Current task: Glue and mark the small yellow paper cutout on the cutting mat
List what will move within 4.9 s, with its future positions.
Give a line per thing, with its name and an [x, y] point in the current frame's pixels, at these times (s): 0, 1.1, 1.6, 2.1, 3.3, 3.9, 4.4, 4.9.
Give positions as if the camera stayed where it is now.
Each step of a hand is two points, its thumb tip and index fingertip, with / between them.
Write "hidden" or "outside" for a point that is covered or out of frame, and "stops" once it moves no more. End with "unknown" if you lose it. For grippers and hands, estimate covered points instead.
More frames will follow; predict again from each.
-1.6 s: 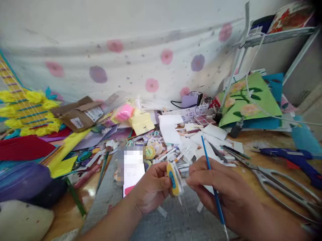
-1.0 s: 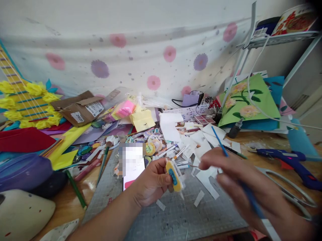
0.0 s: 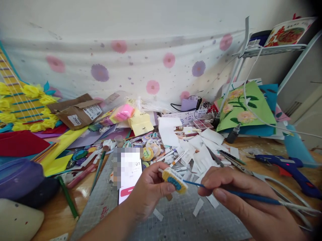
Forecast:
yellow paper cutout with blue center: [175, 181] [166, 178] [169, 179] [156, 163] [170, 212] [170, 216] [171, 215] [182, 193]
thin blue paintbrush: [249, 196] [231, 215] [259, 190] [165, 228] [220, 231] [226, 240] outside [236, 224]
left hand: [176, 187]/[170, 177] [171, 173]/[167, 169] [176, 181]/[171, 173] [160, 165]/[157, 155] [168, 198]/[181, 204] [170, 202]/[182, 207] [171, 202]/[184, 204] [183, 198]/[181, 188]
right hand: [211, 189]/[205, 193] [212, 207]/[197, 206] [234, 201]/[223, 203] [170, 226]/[158, 223] [195, 205]/[182, 210] [195, 217]/[179, 211] [190, 212]/[184, 213] unknown

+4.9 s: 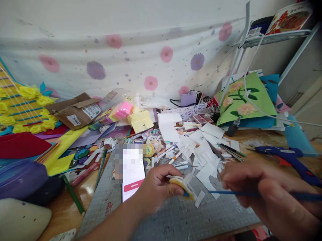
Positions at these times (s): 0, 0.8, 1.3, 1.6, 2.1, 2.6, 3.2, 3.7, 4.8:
yellow paper cutout with blue center: [183, 187] [180, 184] [180, 185] [180, 187] [172, 176] [178, 182] [177, 185] [172, 180] [179, 189]
thin blue paintbrush: [235, 214] [243, 194] [239, 189] [234, 180] [242, 180] [234, 186] [224, 193] [239, 172] [216, 193]
left hand: [184, 191]/[182, 182] [186, 188]/[181, 182] [187, 185]/[180, 182] [186, 185]/[180, 182] [174, 168]/[171, 167] [180, 177]/[176, 177] [178, 177]/[175, 176] [176, 174]/[171, 175] [188, 199]/[180, 195]

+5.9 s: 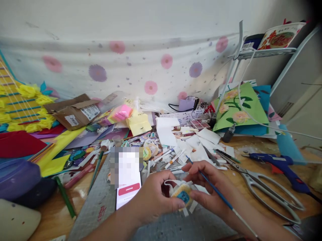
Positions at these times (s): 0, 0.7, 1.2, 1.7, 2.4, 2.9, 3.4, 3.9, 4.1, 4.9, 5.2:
yellow paper cutout with blue center: [182, 195] [180, 187] [180, 187] [179, 189] [184, 203] [182, 203] [166, 169] [172, 177] [172, 179] [179, 195] [178, 199]
thin blue paintbrush: [220, 195] [218, 193] [221, 190] [218, 195] [241, 193] [250, 192] [238, 217] [227, 239] [219, 239] [271, 207] [274, 201]
left hand: [186, 205]/[175, 192] [178, 188]/[169, 185] [177, 187]/[167, 185] [176, 186]/[166, 185] [180, 202]/[172, 194] [180, 202]/[172, 193] [163, 166]/[158, 169] [170, 175]/[161, 177] [170, 177]/[162, 177] [179, 192]/[171, 189] [179, 195]/[171, 191]
right hand: [189, 192]/[191, 176] [187, 185]/[195, 174] [191, 181]/[198, 170] [201, 185]/[198, 177] [201, 181]/[205, 179] [204, 180]/[214, 172] unknown

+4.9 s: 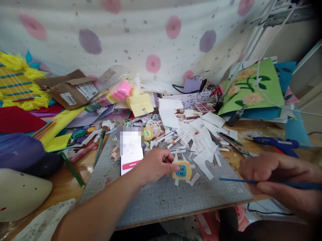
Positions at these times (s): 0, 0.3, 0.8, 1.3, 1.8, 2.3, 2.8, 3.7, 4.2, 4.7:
thin blue paintbrush: [282, 183] [284, 178] [248, 178] [242, 178] [240, 172] [236, 176] [244, 176] [251, 178] outside outside
left hand: [182, 169]/[173, 166] [180, 171]/[173, 168] [199, 192]/[200, 168] [195, 182]/[189, 184] [187, 165]/[189, 177] [191, 173]/[185, 184] [189, 175]/[188, 180] [197, 177]/[188, 184] outside outside
right hand: [250, 186]/[258, 184] [243, 178]/[248, 173] [217, 181]/[221, 182] [208, 180]/[212, 185] [208, 174]/[212, 177] [204, 178]/[208, 184] [212, 180]/[216, 181] [216, 176]/[219, 179] [321, 229]/[304, 226] outside

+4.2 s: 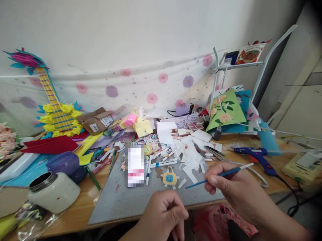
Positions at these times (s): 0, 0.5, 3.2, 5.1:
thin blue paintbrush: [221, 175] [238, 207] hidden [197, 148]
left hand: [189, 208]/[183, 219] [198, 205]/[195, 219] unknown
right hand: [207, 179]/[210, 184] [211, 204]/[215, 208] unknown

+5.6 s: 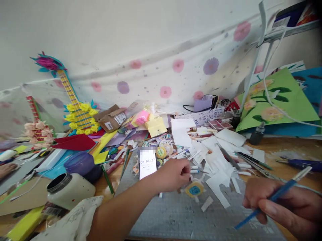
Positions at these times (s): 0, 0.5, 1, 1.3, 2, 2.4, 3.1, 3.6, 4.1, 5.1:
yellow paper cutout with blue center: [194, 189] [177, 152] [191, 214] [191, 211] [189, 207] [189, 207] [189, 207] [189, 207] [189, 205] [189, 204]
thin blue paintbrush: [237, 179] [229, 179] [224, 180] [204, 175] stops
white marker with blue ends: [182, 170] [182, 170] [182, 170] [182, 170] [189, 169] [190, 163] [222, 193] [244, 209] [237, 217] [237, 215]
left hand: [186, 174]/[187, 175] [170, 144]/[170, 141] [187, 190]/[191, 188] [186, 188]/[190, 192] [175, 165]/[178, 167] [173, 163]/[178, 158] [196, 199]/[187, 202] [184, 179]/[186, 184] [184, 187]/[183, 191] [184, 212]/[189, 196]

